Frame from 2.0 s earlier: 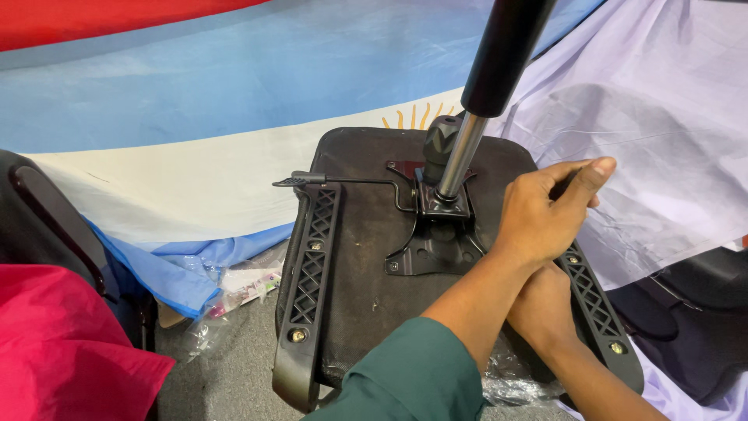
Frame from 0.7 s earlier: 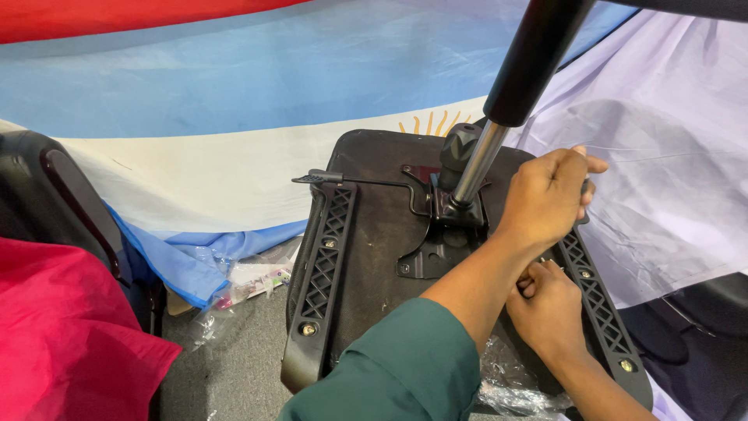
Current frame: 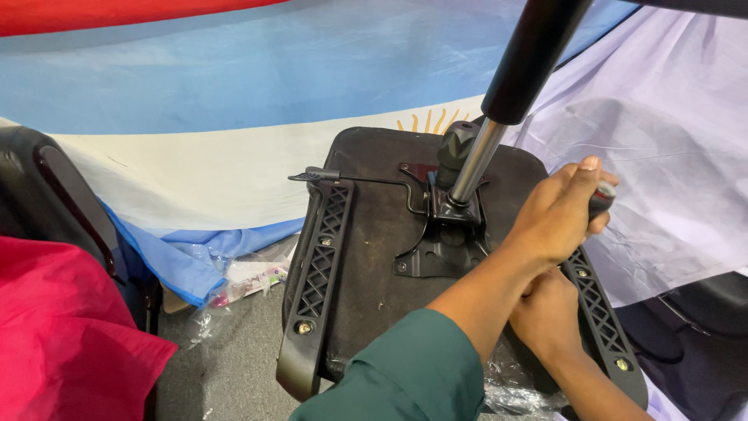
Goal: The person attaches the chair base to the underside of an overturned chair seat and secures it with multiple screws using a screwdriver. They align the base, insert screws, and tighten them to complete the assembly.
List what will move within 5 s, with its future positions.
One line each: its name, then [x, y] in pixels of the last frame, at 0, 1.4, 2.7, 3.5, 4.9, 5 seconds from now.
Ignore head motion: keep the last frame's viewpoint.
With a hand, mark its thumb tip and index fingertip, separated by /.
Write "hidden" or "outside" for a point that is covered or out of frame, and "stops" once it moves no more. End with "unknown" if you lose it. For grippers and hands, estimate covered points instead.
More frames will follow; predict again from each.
screwdriver with black and red handle: [594, 205] [586, 205] [586, 201] [602, 211] [558, 188] [556, 190]
left hand: [600, 159]/[610, 195] [636, 178]/[623, 211] [633, 171]/[625, 200] [606, 162]/[625, 200] [601, 161]/[578, 184] [611, 169]/[571, 181]

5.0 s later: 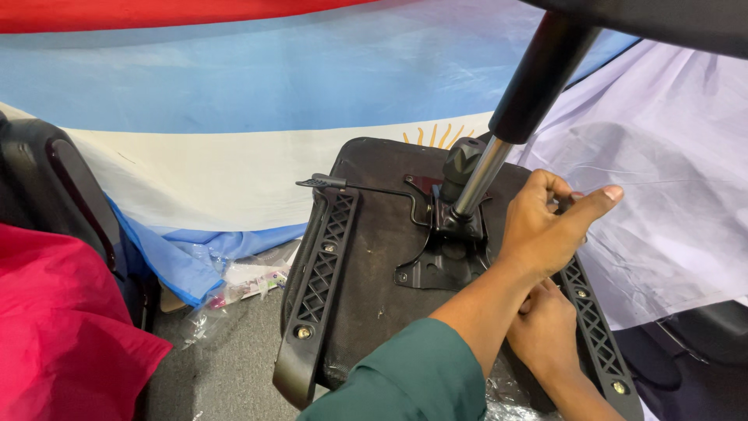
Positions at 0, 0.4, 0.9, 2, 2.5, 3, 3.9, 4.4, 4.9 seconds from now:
screwdriver with black and red handle: [561, 209] [598, 221] [603, 234] [566, 211] [573, 218] [572, 224] [566, 212] [556, 215] [584, 224]
left hand: [615, 191]/[576, 201] [612, 177]/[614, 213] [664, 235]/[632, 249] [604, 194]/[592, 213] [627, 209]/[598, 226] [610, 199]/[598, 213] [617, 206]/[581, 209] [594, 195]/[572, 229] [633, 204]/[600, 206]

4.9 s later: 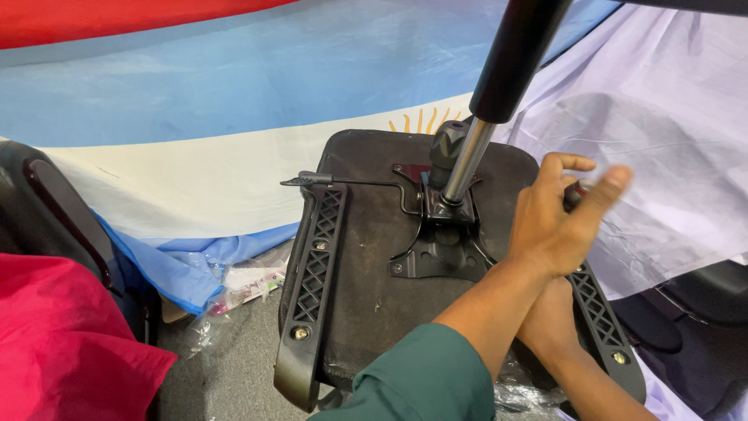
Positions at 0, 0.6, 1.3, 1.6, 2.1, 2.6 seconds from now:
screwdriver with black and red handle: [573, 199] [583, 194] [588, 192] [587, 201] [574, 197] [570, 196]
left hand: [620, 174]/[588, 179] [575, 162]/[585, 186] [585, 164]/[589, 187] [642, 184]/[596, 203] [613, 172]/[594, 206] [610, 170]/[582, 195]
right hand: [497, 280]/[508, 264] [497, 278]/[506, 275] [499, 280]/[508, 269] [500, 284]/[511, 277] [497, 285]/[507, 280] [499, 285]/[505, 272]

